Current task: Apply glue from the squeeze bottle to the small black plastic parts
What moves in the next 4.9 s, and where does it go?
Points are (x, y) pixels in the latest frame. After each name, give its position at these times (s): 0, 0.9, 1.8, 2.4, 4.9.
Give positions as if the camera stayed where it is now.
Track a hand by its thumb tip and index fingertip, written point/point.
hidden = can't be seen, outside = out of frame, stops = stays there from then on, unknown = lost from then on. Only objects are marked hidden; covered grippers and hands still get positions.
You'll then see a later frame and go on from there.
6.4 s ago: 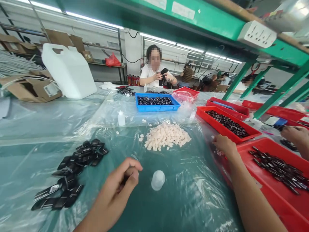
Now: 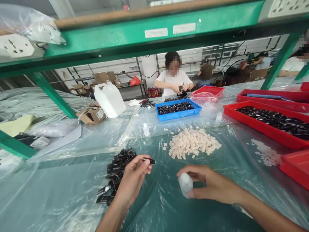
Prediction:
translucent glue squeeze bottle: (186, 185) (191, 174) (193, 182) (200, 187) (205, 183)
small black plastic part: (149, 161) (164, 174) (166, 179) (167, 183) (166, 177)
left hand: (149, 158)/(150, 159) (168, 175)/(171, 174) (169, 180)/(172, 177) (171, 184)/(174, 179) (171, 176)/(174, 170)
right hand: (188, 198)/(179, 180) (193, 165)/(182, 160) (187, 190)/(183, 173) (198, 190)/(187, 175) (199, 180)/(191, 168)

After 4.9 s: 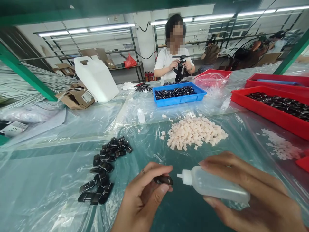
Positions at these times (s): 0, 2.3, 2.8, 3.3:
translucent glue squeeze bottle: (215, 184) hidden (191, 177) (191, 182)
small black plastic part: (163, 180) (171, 190) hidden hidden
left hand: (170, 180)/(175, 171) (172, 188)/(178, 189) unknown

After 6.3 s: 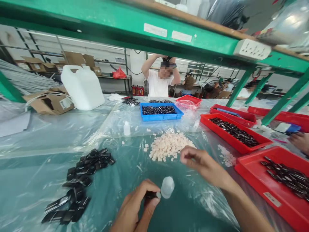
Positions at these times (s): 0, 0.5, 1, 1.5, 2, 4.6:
small black plastic part: (152, 195) (154, 203) (154, 205) (155, 205) (156, 212) (235, 139)
small whitish plastic insert: hidden (165, 199) (162, 204) (162, 204) (162, 212) hidden
left hand: (158, 193)/(159, 198) (159, 202)/(163, 208) (158, 205)/(162, 208) (159, 207)/(162, 210) (162, 214)/(161, 220) (149, 184)/(144, 203)
right hand: (179, 157)/(182, 162) (165, 196)/(171, 205) (163, 201)/(166, 211) (162, 199)/(167, 210) (160, 210)/(167, 215) (231, 136)/(232, 137)

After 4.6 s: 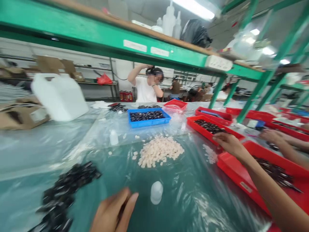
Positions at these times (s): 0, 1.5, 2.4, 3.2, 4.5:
translucent glue squeeze bottle: (156, 193) (156, 190) (165, 187) (167, 188) (169, 180)
left hand: (138, 190)/(134, 210) (140, 193)/(143, 189) (140, 194)/(146, 185) (141, 197)/(147, 189) (142, 189)/(152, 185)
right hand: (212, 135)/(213, 136) (156, 197)/(153, 183) (165, 191)/(154, 182) (167, 194)/(157, 181) (166, 184)/(160, 171)

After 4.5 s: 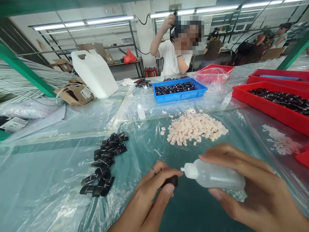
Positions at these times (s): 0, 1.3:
translucent glue squeeze bottle: (216, 175) (212, 189)
left hand: (171, 176)/(186, 173) (173, 185)/(173, 185)
right hand: (210, 179)/(201, 161) (212, 190)/(193, 178)

